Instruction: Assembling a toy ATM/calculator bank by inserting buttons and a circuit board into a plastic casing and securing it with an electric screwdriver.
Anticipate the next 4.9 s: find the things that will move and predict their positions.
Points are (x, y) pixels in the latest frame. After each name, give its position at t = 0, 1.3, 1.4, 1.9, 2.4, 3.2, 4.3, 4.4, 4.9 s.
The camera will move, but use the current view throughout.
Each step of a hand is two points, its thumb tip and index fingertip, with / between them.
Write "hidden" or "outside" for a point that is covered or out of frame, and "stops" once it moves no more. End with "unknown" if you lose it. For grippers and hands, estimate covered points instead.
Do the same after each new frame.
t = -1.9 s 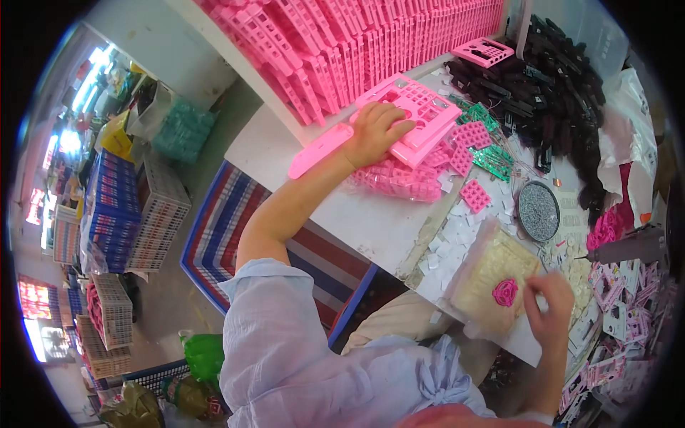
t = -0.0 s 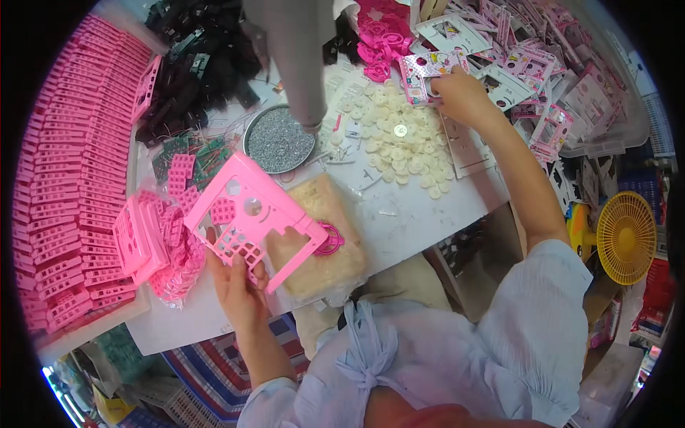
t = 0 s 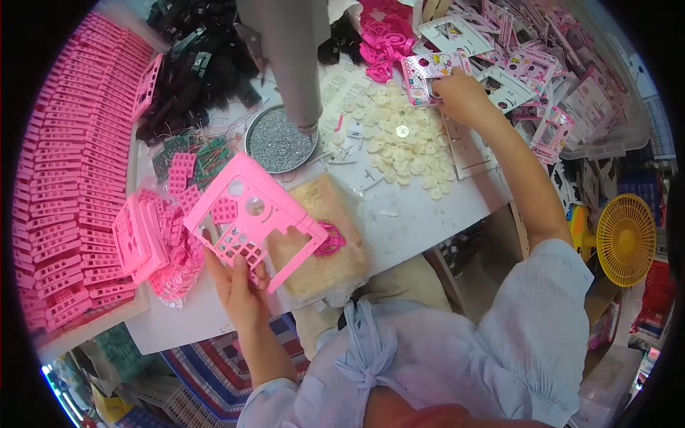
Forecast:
pink plastic casing panel: (255, 221) (283, 225) (282, 227) (281, 236) (280, 232) (286, 239) (265, 220) (267, 224) (298, 238)
printed cartoon faceplate card: (432, 78) (276, 246) (276, 246) (278, 255) (278, 248) (287, 255) (262, 229) (266, 232) (294, 258)
left hand: (236, 256)/(208, 232) (289, 245)/(222, 222) (288, 245)/(221, 223) (293, 252)/(229, 228) (292, 249)/(230, 225) (298, 255)/(238, 229) (232, 249)/(254, 258) (236, 255)/(256, 261) (267, 274)/(275, 257)
right hand: (440, 99)/(440, 92) (302, 260)/(280, 214) (301, 265)/(280, 216) (307, 279)/(285, 229) (306, 266)/(286, 233) (308, 267)/(289, 239) (320, 247)/(307, 217) (327, 251)/(312, 223) (349, 210)/(316, 189)

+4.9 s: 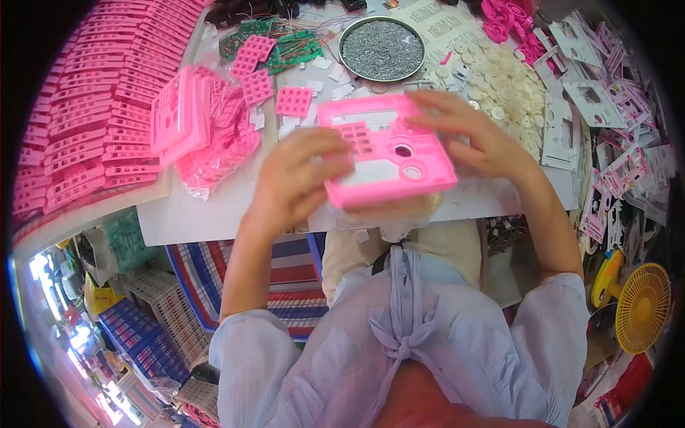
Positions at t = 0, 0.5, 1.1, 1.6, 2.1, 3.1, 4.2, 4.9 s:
printed cartoon faceplate card: (372, 169) (380, 172) hidden hidden (375, 186) stops
small white plastic gear: hidden hidden hidden hidden hidden (499, 101) (418, 163) (403, 172)
left hand: (328, 181)/(348, 162) (359, 205)/(377, 172) (380, 213)/(384, 188) (374, 218)/(380, 194) (356, 213)/(360, 186) (378, 194)/(380, 147) (391, 202)/(392, 179) (386, 202)/(389, 179)
right hand: (439, 144)/(413, 109) (427, 188)/(417, 135) (433, 177)/(416, 132) (428, 194)/(417, 145) (477, 126)/(471, 99) (506, 107)/(500, 97) (425, 164)/(427, 155) (412, 161)/(416, 153)

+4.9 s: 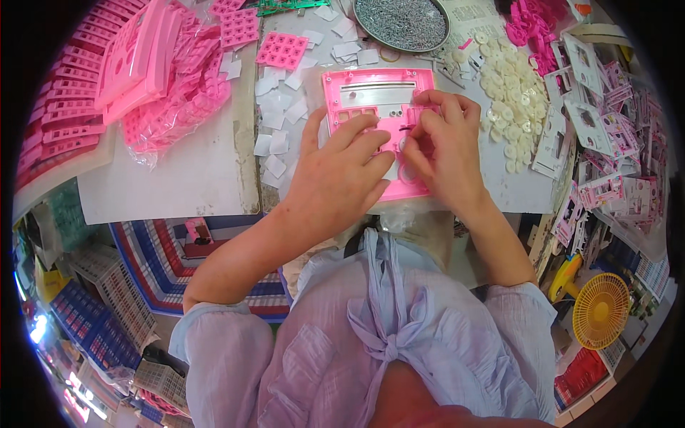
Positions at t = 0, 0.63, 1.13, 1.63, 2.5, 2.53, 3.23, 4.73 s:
grey electric screwdriver: (619, 64) (619, 64) (595, 50) (602, 205) (528, 174) (528, 172) (617, 63) hidden
pink keypad button sheet: (281, 50) (281, 50) (281, 50) (281, 50) (281, 50) (281, 50) (291, 45) (351, 137)
left hand: (378, 185)/(387, 159) (405, 22)/(393, 20) (409, 11)/(395, 10) (404, 171)/(411, 165) (396, 172)/(398, 164) (397, 173)/(398, 166) (267, 50)/(280, 54) (326, 168)/(337, 147)

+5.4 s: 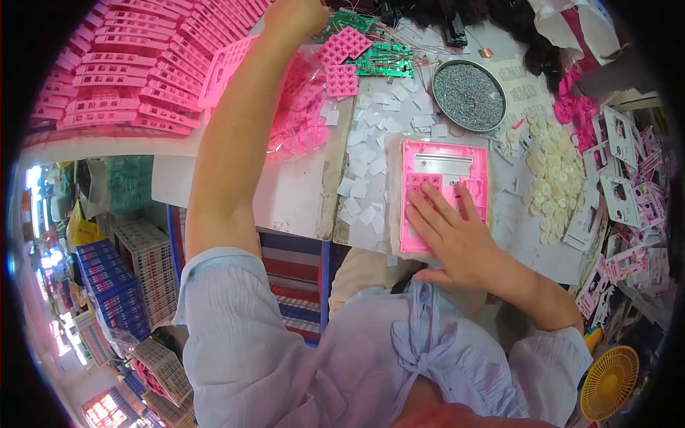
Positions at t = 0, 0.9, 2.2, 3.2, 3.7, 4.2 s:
circuit board with wires: (345, 26) (354, 23) (393, 166) (371, 184) (364, 185) (390, 261)
left hand: (326, 13)/(318, 13) (351, 21)/(336, 24) (364, 203)/(357, 157) (367, 194)/(374, 168) (355, 200)/(382, 175) (394, 269)/(407, 254)
right hand: (417, 277)/(412, 207) (417, 265)/(408, 207) (417, 170)/(418, 158) (433, 159)/(437, 147) (452, 166)/(437, 173) (509, 274)/(502, 273)

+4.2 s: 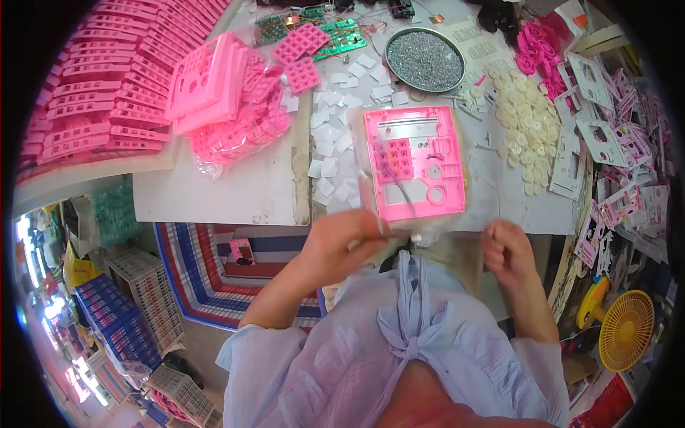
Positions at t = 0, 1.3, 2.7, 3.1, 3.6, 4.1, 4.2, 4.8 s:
grey electric screwdriver: (561, 17) (561, 17) (561, 17) (531, 14) (550, 36) (573, 128) (570, 122) (572, 99)
circuit board with wires: (372, 235) (400, 244) (394, 159) stops
left hand: (376, 240)/(386, 222) (390, 247)/(399, 235) (391, 214)/(391, 181) (424, 66)/(418, 61) (436, 55)/(428, 54) (438, 167)/(437, 160) (438, 165)/(437, 158) (419, 42)/(410, 43)
right hand: (499, 227)/(491, 228) (426, 240)/(401, 195) (432, 174)/(422, 141) outside (516, 24)/outside (540, 145)/(519, 85) (535, 141)/(515, 85) (528, 107)/(510, 67)

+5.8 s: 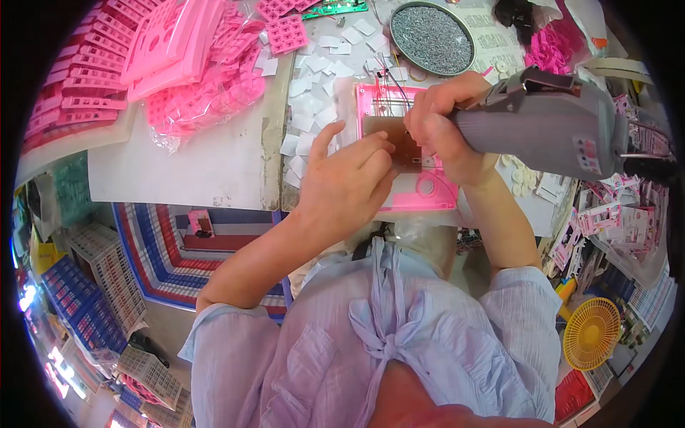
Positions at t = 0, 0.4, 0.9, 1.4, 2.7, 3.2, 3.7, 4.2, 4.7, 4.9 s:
grey electric screwdriver: (535, 126) (575, 171) (565, 144) (532, 165) (527, 93) (495, 80) (571, 70) hidden hidden hidden
left hand: (385, 173)/(378, 174) (397, 162)/(398, 156) (420, 44)/(414, 35) (427, 26)/(419, 24) (352, 157)/(338, 134) (359, 221)/(354, 211) (355, 207)/(350, 192) (342, 177)/(343, 155) (370, 186)/(378, 173) (379, 184)/(387, 175)
right hand: (419, 118)/(431, 102) (522, 178)/(491, 104) (482, 153)/(473, 105) (423, 175)/(422, 140) (400, 103)/(389, 81) (362, 111)/(366, 94) (516, 70)/(533, 25) (391, 200)/(391, 191) (402, 183)/(403, 173) (408, 174)/(409, 168)

